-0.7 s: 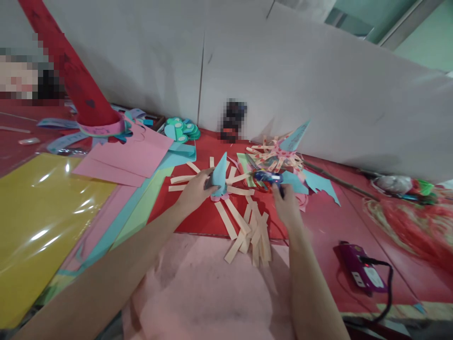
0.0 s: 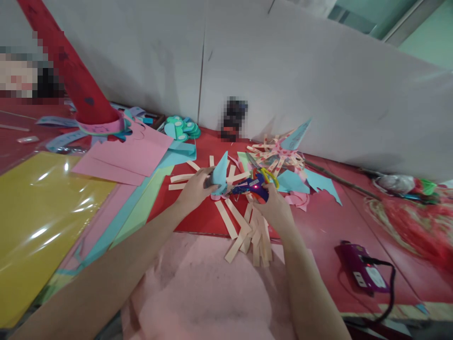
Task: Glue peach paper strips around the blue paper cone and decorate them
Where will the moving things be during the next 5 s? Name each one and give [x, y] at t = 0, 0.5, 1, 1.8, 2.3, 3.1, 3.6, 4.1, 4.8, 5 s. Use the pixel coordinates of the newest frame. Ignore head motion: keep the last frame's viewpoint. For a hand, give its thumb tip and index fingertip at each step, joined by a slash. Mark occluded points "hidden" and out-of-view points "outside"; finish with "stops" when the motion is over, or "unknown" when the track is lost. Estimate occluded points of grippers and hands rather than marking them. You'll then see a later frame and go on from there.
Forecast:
blue hot glue gun: [253, 188] [252, 188] [253, 188] [252, 189] [253, 188] [254, 188] [255, 188] [266, 189] [280, 190] [280, 190]
right hand: [251, 196]/[260, 189] [254, 196]/[260, 189] [258, 197]/[259, 188] [251, 196]/[260, 189] [255, 195]/[260, 189] [261, 193]/[259, 187] [262, 194]/[259, 188] unknown

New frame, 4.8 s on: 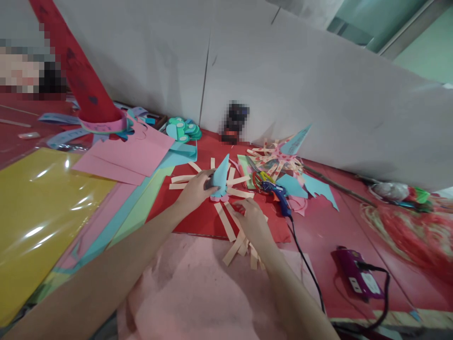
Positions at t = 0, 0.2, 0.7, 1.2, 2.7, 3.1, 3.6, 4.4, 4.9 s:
right hand: [235, 208]/[232, 207] [234, 208]/[230, 209] [235, 209]/[232, 208] [234, 208]/[232, 207] [228, 205]/[224, 201] [231, 205]/[224, 205] [229, 205]/[219, 203] [237, 205]/[226, 197] [232, 210]/[222, 199]

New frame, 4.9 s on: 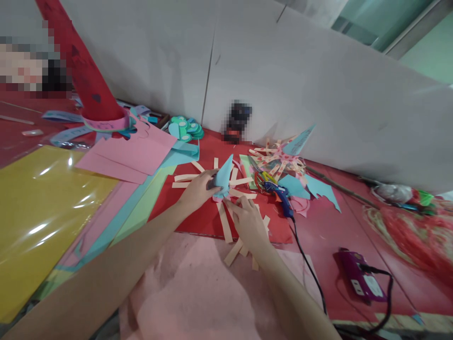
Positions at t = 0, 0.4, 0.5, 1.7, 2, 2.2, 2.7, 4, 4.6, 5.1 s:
right hand: [234, 210]/[224, 199] [239, 209]/[226, 198] [241, 210]/[226, 198] [239, 213]/[227, 199] [239, 213]/[226, 199] [241, 212]/[226, 198] [244, 214]/[227, 198] [239, 206]/[233, 200] [232, 211]/[225, 204] [230, 216]/[221, 206]

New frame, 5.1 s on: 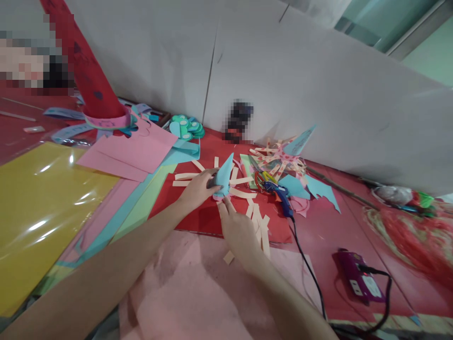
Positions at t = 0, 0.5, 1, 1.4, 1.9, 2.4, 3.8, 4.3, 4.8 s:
blue hot glue gun: [282, 194] [282, 194] [282, 194] [282, 194] [282, 194] [277, 189] [260, 185] [249, 188] [250, 188]
peach paper strip: [233, 212] [234, 214] [234, 214] [235, 215] [236, 212] [238, 199] stops
right hand: [230, 215]/[221, 205] [237, 207]/[231, 205] [234, 210]/[224, 201] [239, 209]/[232, 206] [259, 198]/[252, 195] [270, 194]/[264, 189] [258, 190]/[263, 191] [251, 198]/[254, 189] [253, 195]/[254, 189]

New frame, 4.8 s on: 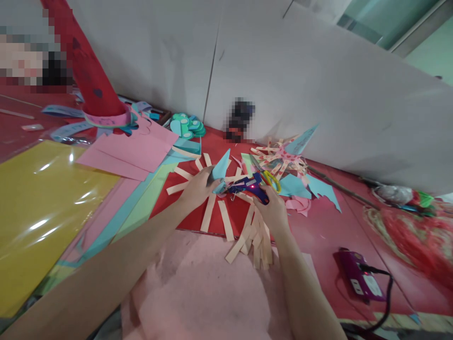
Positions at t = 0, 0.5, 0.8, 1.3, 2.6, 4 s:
left hand: [220, 179]/[219, 169] [220, 179]/[219, 169] [220, 179]/[219, 170] [221, 179]/[220, 169] [225, 186]/[236, 178] [219, 187]/[241, 181]

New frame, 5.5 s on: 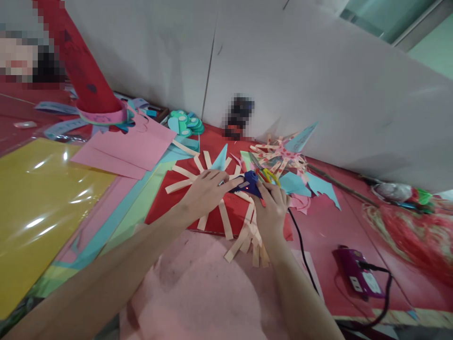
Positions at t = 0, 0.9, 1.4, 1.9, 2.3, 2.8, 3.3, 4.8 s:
blue hot glue gun: [248, 184] [248, 184] [276, 177] [282, 187] [288, 192] stops
left hand: [221, 184]/[240, 179] [219, 186]/[237, 180] [214, 174]/[213, 154] [216, 181]/[216, 159] [218, 183]/[221, 162] [212, 173]/[214, 160] [218, 181]/[219, 184] [214, 190]/[214, 194]
right hand: [254, 192]/[253, 182] [252, 191]/[252, 181] [276, 184]/[280, 180] [289, 188]/[290, 193] [238, 193]/[235, 196] [226, 204]/[222, 200] [227, 199]/[229, 200] [223, 195]/[223, 199]

